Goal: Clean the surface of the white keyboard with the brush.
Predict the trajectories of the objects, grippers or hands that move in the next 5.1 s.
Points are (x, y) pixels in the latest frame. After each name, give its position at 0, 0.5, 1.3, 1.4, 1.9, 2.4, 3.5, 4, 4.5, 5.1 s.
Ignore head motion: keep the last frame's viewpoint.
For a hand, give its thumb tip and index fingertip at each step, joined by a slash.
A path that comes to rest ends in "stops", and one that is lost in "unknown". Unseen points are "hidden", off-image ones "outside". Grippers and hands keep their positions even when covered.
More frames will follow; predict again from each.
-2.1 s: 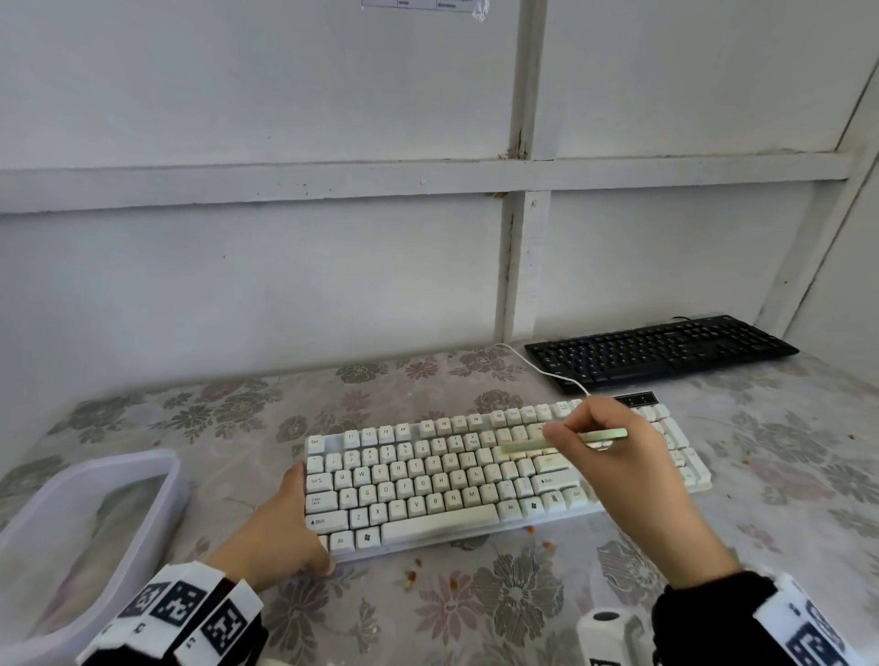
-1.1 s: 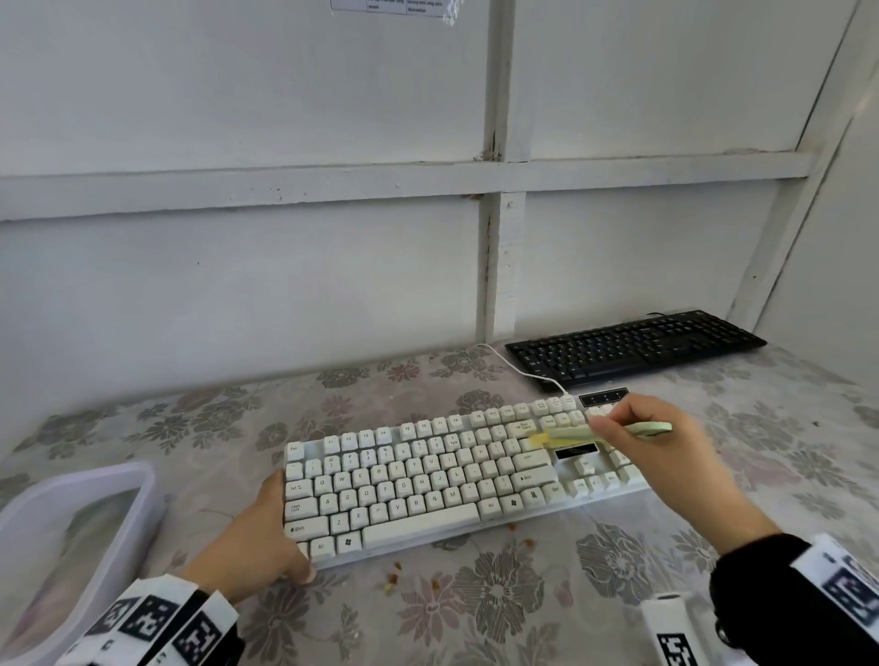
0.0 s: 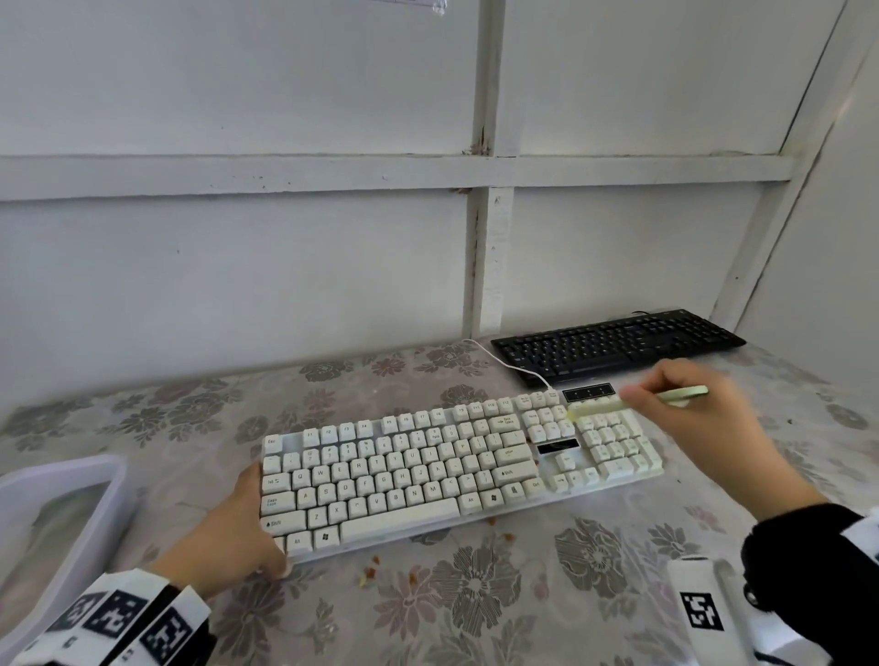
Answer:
green hand brush with yellow bristles: (607, 404) (627, 417) (414, 426) (341, 444) (328, 488) (327, 494) (406, 481) (459, 475) (514, 453) (539, 446)
right hand: (619, 391)/(641, 411) (641, 400)/(661, 417) (429, 421)/(426, 438) (357, 436)/(362, 455) (311, 478)/(337, 485) (323, 487)/(353, 501) (417, 474)/(428, 491) (457, 469)/(476, 478) (514, 443)/(526, 436) (551, 441)/(567, 452)

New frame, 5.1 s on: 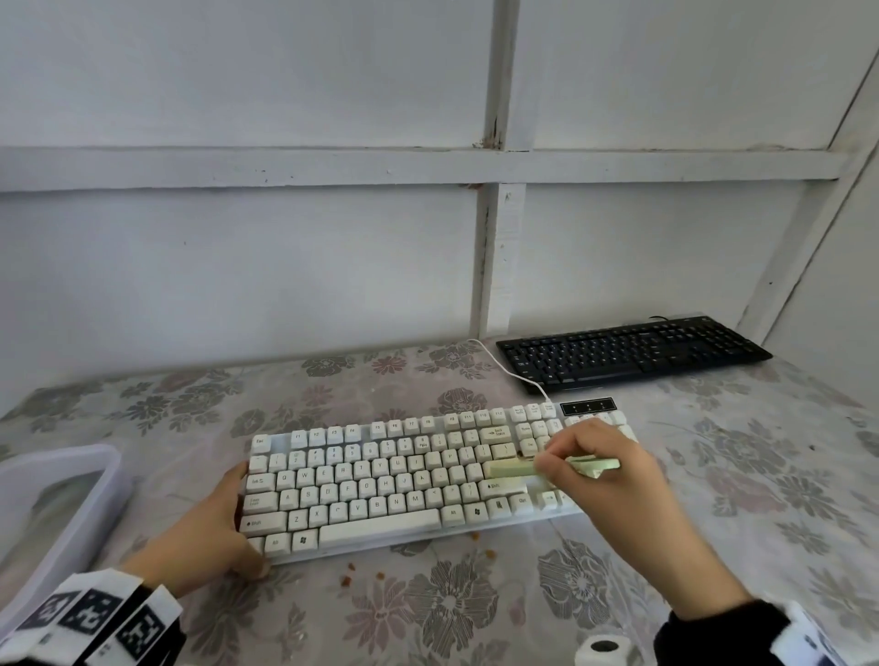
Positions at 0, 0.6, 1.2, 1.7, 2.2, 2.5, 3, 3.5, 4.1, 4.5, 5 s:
green hand brush with yellow bristles: (522, 467) (565, 473) (606, 451) (626, 463) (660, 443) (414, 517) (249, 540) (268, 528) (351, 505) (386, 508) (397, 507)
left hand: (261, 582)/(273, 465) (259, 582)/(277, 466) (259, 584)/(276, 465) (260, 583)/(276, 464) (260, 577)/(278, 464) (260, 576)/(275, 462) (296, 535)/(279, 455) (267, 572)/(276, 460) (260, 578)/(277, 461) stops
right hand: (536, 462)/(550, 476) (581, 469)/(591, 478) (621, 441)/(635, 460) (638, 452)/(653, 467) (668, 431)/(678, 436) (424, 518)/(434, 506) (243, 530)/(275, 527) (274, 512)/(301, 521) (353, 487)/(374, 496) (387, 500)/(411, 511) (399, 508)/(423, 515)

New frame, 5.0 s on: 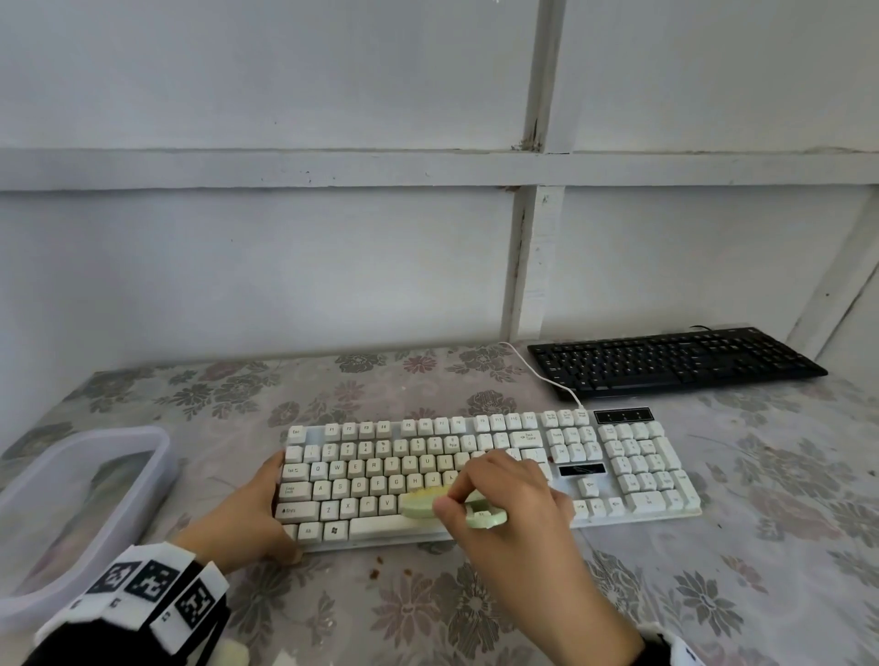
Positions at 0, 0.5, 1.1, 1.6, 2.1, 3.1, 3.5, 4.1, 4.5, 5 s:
green hand brush with yellow bristles: (429, 504) (442, 505) (483, 494) (491, 499) (518, 502) (659, 485) (704, 480) (311, 590) (375, 549) (391, 538)
right hand: (431, 506)/(454, 515) (454, 516)/(461, 516) (497, 493)/(514, 502) (497, 503)/(516, 503) (527, 508)/(545, 507) (677, 483)/(701, 502) (724, 467)/(740, 483) (295, 631)/(313, 593) (361, 581)/(374, 566) (387, 580)/(392, 558)

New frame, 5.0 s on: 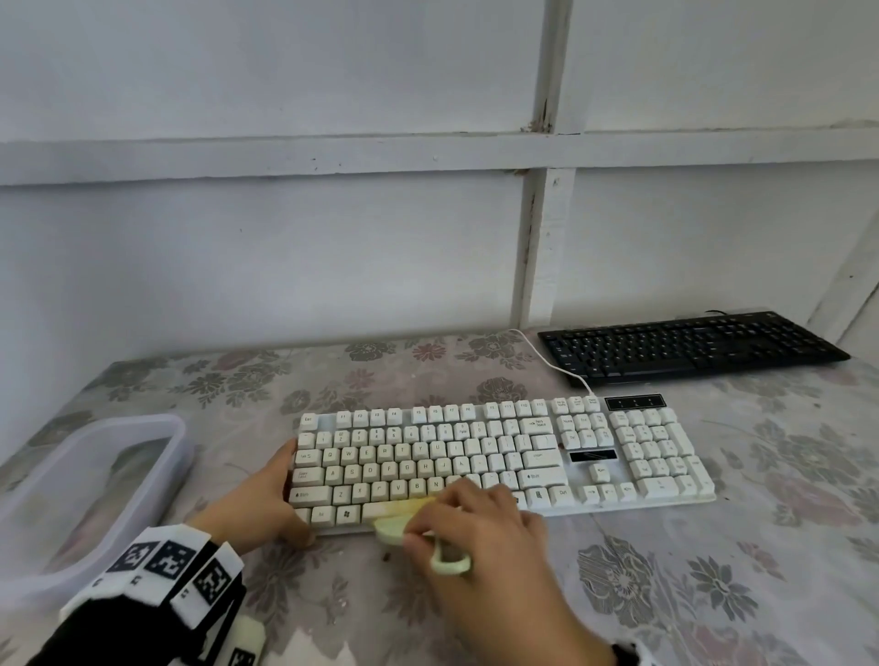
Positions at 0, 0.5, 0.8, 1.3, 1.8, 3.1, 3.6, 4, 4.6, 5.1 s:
green hand brush with yellow bristles: (402, 522) (479, 509) (477, 525) (534, 514) (598, 509) (720, 428) (600, 449) (620, 483) (678, 473) (656, 502)
right hand: (398, 562)/(403, 541) (483, 508)/(490, 513) (473, 535)/(477, 517) (528, 531)/(546, 548) (597, 521)/(614, 537) (737, 408)/(720, 413) (599, 395)/(602, 425) (613, 416)/(623, 448) (709, 468)/(670, 451) (691, 525)/(654, 514)

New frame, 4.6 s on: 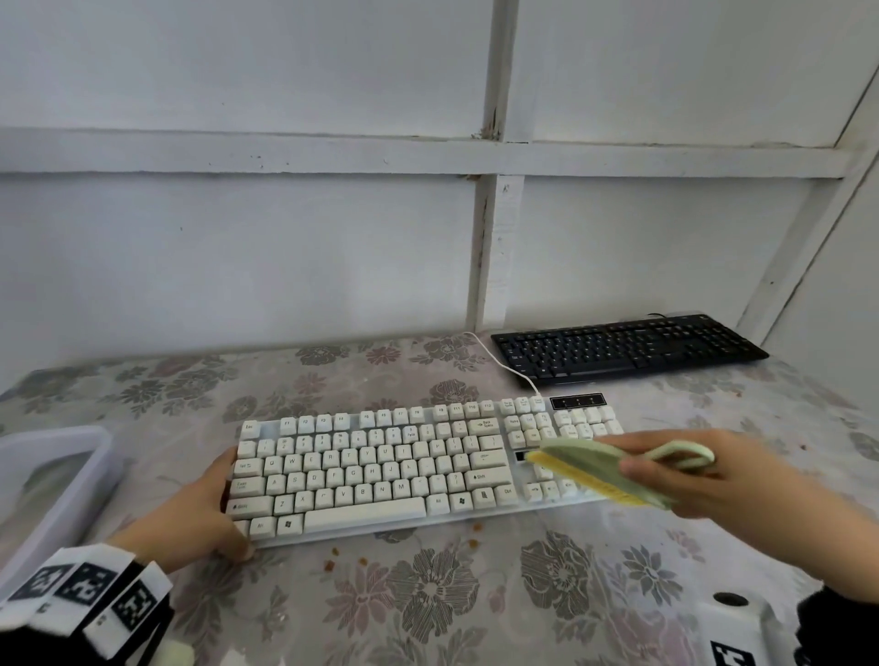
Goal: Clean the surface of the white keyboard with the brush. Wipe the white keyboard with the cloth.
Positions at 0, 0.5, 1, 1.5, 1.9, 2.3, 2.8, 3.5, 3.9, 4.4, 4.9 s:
green hand brush with yellow bristles: (602, 468) (584, 497) (667, 459) (610, 462) (707, 474) (643, 476) (436, 459) outside outside outside outside
white keyboard: (437, 468) (436, 468) (437, 467) (435, 465) (438, 467) (435, 475) (423, 479) (338, 478) stops
folded gray cloth: (36, 499) (36, 499) (36, 499) (36, 499) (36, 499) (36, 499) (36, 499) (36, 499) (36, 499) (36, 499) (3, 552)
left hand: (246, 561)/(269, 450) (244, 561)/(268, 449) (244, 561)/(267, 450) (244, 568)/(264, 452) (245, 572)/(268, 454) (254, 572)/(285, 482) (264, 546)/(276, 493) outside outside outside outside
right hand: (628, 462)/(596, 447) (613, 517)/(584, 508) (686, 455)/(681, 441) (619, 418)/(598, 415) (729, 425)/(696, 410) (703, 510)/(668, 443) (423, 457)/(440, 430) outside outside (22, 487)/(10, 457) (5, 526)/(59, 476)

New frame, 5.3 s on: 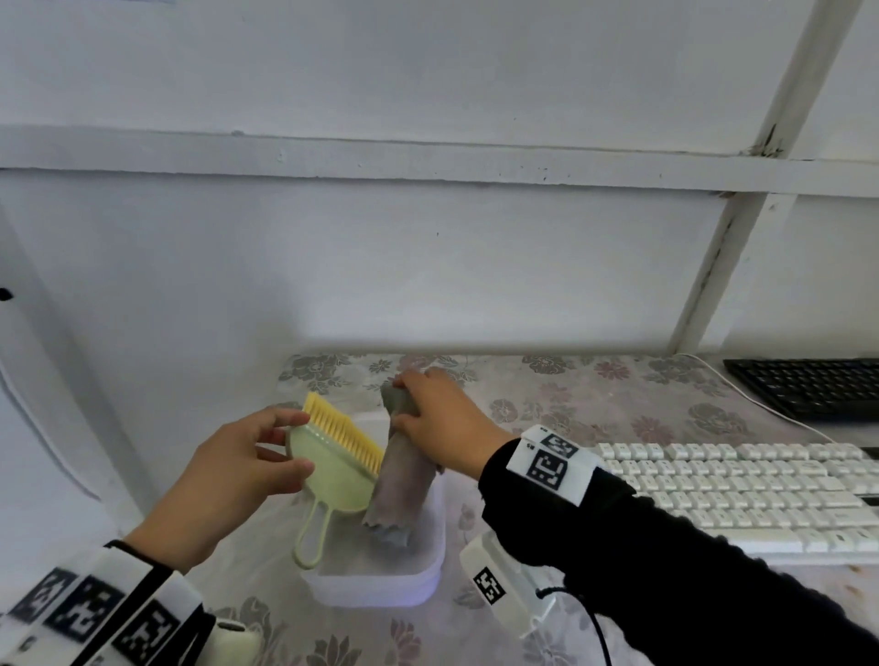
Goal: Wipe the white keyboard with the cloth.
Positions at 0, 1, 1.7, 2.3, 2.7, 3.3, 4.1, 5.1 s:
green hand brush with yellow bristles: (336, 464) (381, 476) stops
white keyboard: (753, 499) (825, 505) (830, 498) (823, 503) (830, 503) (824, 504) (829, 501) (819, 503)
folded gray cloth: (401, 474) (690, 501) (656, 478) (822, 480) outside outside (701, 500) (694, 508)
left hand: (312, 468)/(317, 419) (677, 526)/(634, 451) (641, 549)/(595, 430) (674, 556)/(591, 439) (672, 554)/(592, 438) (671, 553)/(589, 436) (651, 557)/(593, 454) (651, 556)/(595, 459)
right hand: (397, 411)/(393, 386) (651, 466)/(643, 454) (619, 438)/(623, 448) (772, 440)/(771, 449) (847, 425)/(814, 433) outside (651, 446)/(658, 466) (640, 449)/(634, 464)

